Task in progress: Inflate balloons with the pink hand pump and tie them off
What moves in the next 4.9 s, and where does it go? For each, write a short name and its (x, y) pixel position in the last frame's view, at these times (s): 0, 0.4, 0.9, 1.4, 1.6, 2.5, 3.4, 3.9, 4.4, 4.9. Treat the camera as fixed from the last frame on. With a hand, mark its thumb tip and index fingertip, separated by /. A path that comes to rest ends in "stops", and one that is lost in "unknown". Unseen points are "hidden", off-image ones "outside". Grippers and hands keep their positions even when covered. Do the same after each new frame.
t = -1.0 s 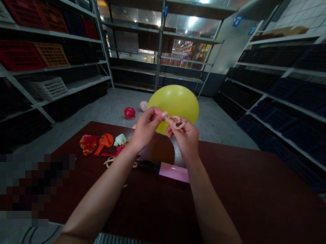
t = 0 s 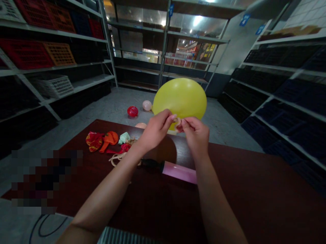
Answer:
yellow balloon: (180, 102) (174, 104) (175, 114) (184, 108) (184, 105) (180, 98) (185, 95) (164, 130) stops
beige curly balloon tie: (177, 121) (183, 126) (172, 122) (167, 122) (163, 122) (160, 121) hidden hidden hidden hidden
left hand: (175, 117)/(170, 124) (183, 131)/(177, 135) (169, 111)/(166, 119) (171, 109)/(163, 112) (162, 105)/(156, 110) (152, 99)/(154, 109) (181, 110)/(179, 102) (116, 128)/(120, 126) (94, 143)/(91, 141) (88, 138)/(91, 137)
right hand: (181, 119)/(179, 122) (183, 122)/(182, 123) (179, 122)/(177, 125) (174, 124)/(172, 129) (170, 128)/(168, 133) (169, 128)/(166, 133) (192, 124)/(188, 118) (175, 157)/(173, 149) unknown

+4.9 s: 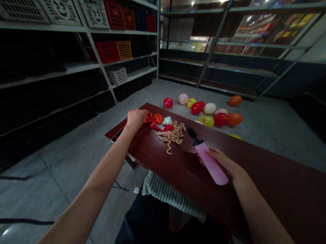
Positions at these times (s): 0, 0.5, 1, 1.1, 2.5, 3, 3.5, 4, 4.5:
pink hand pump: (208, 159) (218, 151) (222, 151) (225, 150) (214, 161) (215, 162) (214, 161) (202, 152) (213, 135)
red balloon with gold print: (147, 117) (194, 125) (211, 130) (211, 131) (184, 119) (188, 121) (191, 121) (179, 120) (167, 78)
left hand: (147, 113)/(147, 114) (194, 116)/(190, 122) (197, 122)/(204, 128) (204, 128)/(206, 137) (186, 116)/(191, 115) (193, 119)/(195, 120) (198, 122)/(203, 125) (189, 108)/(190, 121) (182, 75)/(180, 94)
right hand: (204, 150)/(199, 149) (219, 143)/(205, 141) (227, 141)/(213, 139) (230, 141)/(217, 138) (213, 150)/(199, 150) (214, 148)/(199, 150) (213, 147)/(198, 148) (199, 159)/(195, 147) (211, 146)/(215, 135)

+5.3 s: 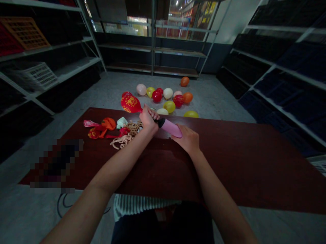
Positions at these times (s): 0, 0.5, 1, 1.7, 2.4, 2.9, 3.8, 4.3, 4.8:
red balloon with gold print: (131, 103) (85, 97) (109, 96) (94, 93) (108, 94) (109, 94) (107, 94) (112, 94) (71, 91)
left hand: (145, 103)/(149, 114) (96, 85)/(112, 99) (125, 90)/(136, 107) (113, 85)/(121, 100) (133, 91)/(143, 110) (131, 88)/(136, 107) (128, 89)/(138, 107) (134, 94)/(139, 107) (103, 87)/(107, 96)

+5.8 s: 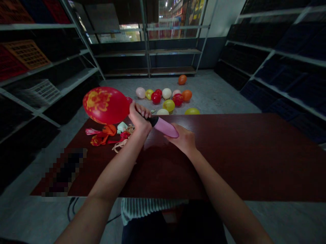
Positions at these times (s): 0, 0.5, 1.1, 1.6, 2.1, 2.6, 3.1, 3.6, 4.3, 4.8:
red balloon with gold print: (106, 105) (65, 109) (113, 100) (81, 101) (53, 100) (107, 107) (60, 100) (49, 103) (98, 100) (42, 102)
left hand: (128, 96)/(138, 112) (86, 90)/(102, 104) (137, 100)/(144, 114) (106, 92)/(117, 106) (92, 90)/(105, 103) (134, 98)/(144, 114) (91, 93)/(105, 102) (88, 88)/(107, 103) (122, 96)/(133, 108) (80, 91)/(92, 101)

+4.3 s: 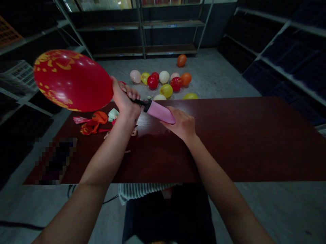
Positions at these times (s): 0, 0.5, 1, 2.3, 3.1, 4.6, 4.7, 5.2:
pink hand pump: (159, 111) (155, 113) (159, 113) (150, 124) (149, 127) (147, 129) (146, 129) (151, 125)
red balloon with gold print: (73, 81) outside (3, 79) outside (58, 105) (22, 102) outside outside
left hand: (106, 77)/(121, 92) (47, 68)/(66, 82) (70, 67)/(101, 87) (6, 84)/(50, 91) (95, 96)/(113, 108) (77, 94)/(94, 106) (58, 89)/(78, 102) (86, 77)/(103, 97)
right hand: (161, 120)/(166, 108) (162, 120)/(166, 109) (165, 120)/(169, 109) (158, 129)/(162, 116) (155, 134)/(160, 123) (154, 135)/(158, 124) (153, 136)/(157, 124) (156, 132)/(160, 120)

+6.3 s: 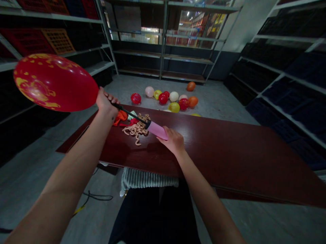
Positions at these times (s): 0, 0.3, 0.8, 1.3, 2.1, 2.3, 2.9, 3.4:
pink hand pump: (156, 129) (165, 123) (160, 124) (154, 130) (171, 122) (163, 127) (156, 129) (172, 122)
red balloon with gold print: (56, 83) (88, 60) (112, 86) (52, 84) (127, 59) (102, 85) (41, 72) (131, 58)
left hand: (101, 88)/(106, 97) (132, 78)/(137, 91) (139, 94)/(142, 105) (100, 90)/(104, 99) (160, 87)/(161, 102) (140, 92)/(145, 108) (98, 83)/(102, 94) (156, 79)/(161, 95)
right hand: (159, 136)/(164, 128) (165, 132)/(171, 125) (162, 132)/(168, 125) (159, 137)/(163, 128) (168, 130)/(175, 124) (163, 134)/(169, 126) (159, 137)/(164, 128) (167, 129)/(174, 123)

